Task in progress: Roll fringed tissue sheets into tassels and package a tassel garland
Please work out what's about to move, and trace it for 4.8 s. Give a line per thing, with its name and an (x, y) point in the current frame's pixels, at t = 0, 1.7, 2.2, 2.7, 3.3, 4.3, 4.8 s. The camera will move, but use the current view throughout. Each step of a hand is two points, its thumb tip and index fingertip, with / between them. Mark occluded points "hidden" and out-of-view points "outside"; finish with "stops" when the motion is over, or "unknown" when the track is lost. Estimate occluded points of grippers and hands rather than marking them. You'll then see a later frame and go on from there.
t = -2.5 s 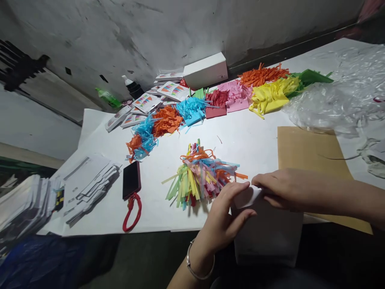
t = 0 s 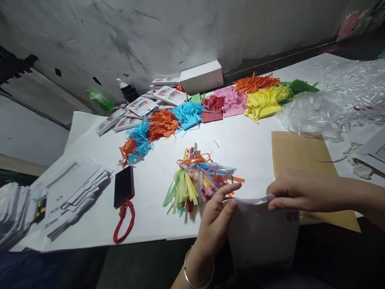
white printed garland package: (263, 231) hidden (268, 221) (287, 219) (287, 213) (271, 221) (240, 285)
brown sheet of clear round stickers: (306, 165) (306, 165) (316, 189) (328, 172) (316, 162) (315, 172) (304, 196)
right hand: (266, 207)/(289, 212) (319, 257)/(292, 232) (348, 249)/(326, 230) unknown

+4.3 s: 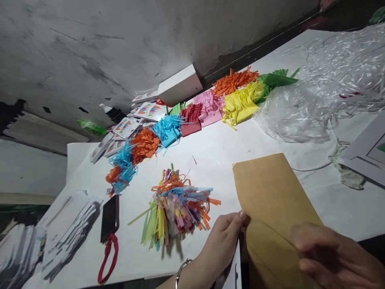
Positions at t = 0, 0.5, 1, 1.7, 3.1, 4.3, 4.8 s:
white printed garland package: (233, 273) outside outside outside outside (131, 221) hidden
multicolored bundle of tissue tassels: (174, 209) (174, 209) (174, 209) (174, 209) (174, 209) (191, 224) (214, 205)
left hand: (249, 210)/(251, 236) (170, 254)/(180, 238) outside/(167, 283) outside/(182, 273) outside (155, 234)/(146, 216) unknown
right hand: (294, 263)/(289, 250) outside/(197, 282) outside (197, 288)/outside outside (183, 254)/(168, 252) (178, 227)/(179, 226)

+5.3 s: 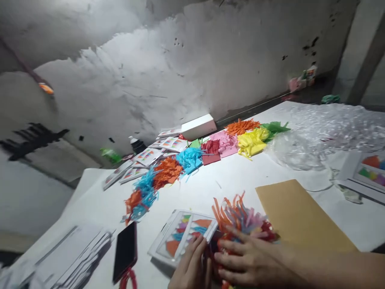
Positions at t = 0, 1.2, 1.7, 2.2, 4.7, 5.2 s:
white printed garland package: hidden (188, 239) (193, 243) (187, 242) outside outside
multicolored bundle of tissue tassels: (244, 231) (241, 227) (250, 236) (245, 233) hidden hidden
right hand: (232, 279)/(220, 273) (228, 265)/(223, 267) (251, 287)/(228, 278) (232, 247)/(223, 247) unknown

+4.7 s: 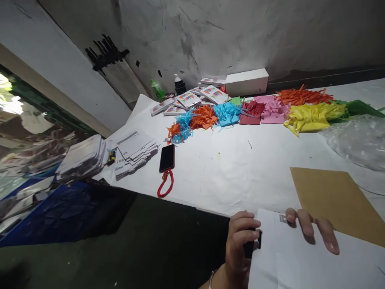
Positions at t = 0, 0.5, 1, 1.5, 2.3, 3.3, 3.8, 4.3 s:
white printed garland package: (307, 261) (312, 260) (290, 209) (276, 222) (267, 228) (285, 218) (290, 217) (290, 221)
left hand: (259, 251)/(259, 237) (265, 252)/(271, 255) (281, 263)/(268, 221) (278, 258)/(269, 241) (264, 238)/(240, 207) (251, 199)/(248, 191) (259, 204)/(254, 201) unknown

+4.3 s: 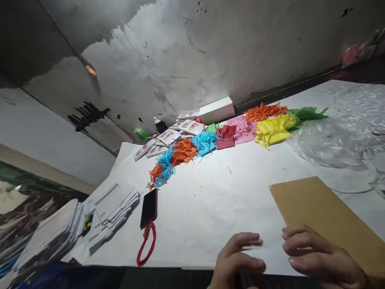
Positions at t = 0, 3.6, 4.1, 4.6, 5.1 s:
white printed garland package: (272, 263) hidden hidden (287, 278) (280, 263)
brown sheet of clear round stickers: (322, 217) (322, 217) (334, 243) (318, 222) (303, 211)

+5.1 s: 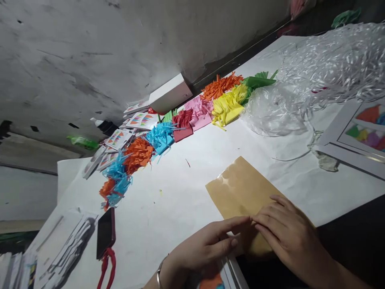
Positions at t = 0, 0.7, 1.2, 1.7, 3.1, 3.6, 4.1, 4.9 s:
white printed garland package: (221, 275) (219, 278) (218, 279) (217, 281) outside outside outside outside
brown sheet of clear round stickers: (250, 199) (247, 202) (247, 201) (247, 201) (228, 219) stops
left hand: (239, 245)/(252, 221) (239, 244)/(251, 226) (237, 243)/(250, 227) (237, 245)/(250, 230) outside outside outside/(198, 288) outside/(199, 287)
right hand: (262, 221)/(253, 224) (260, 220)/(255, 230) (260, 224)/(259, 236) (258, 223)/(252, 235) outside outside (228, 281)/outside (224, 275)/(209, 271)

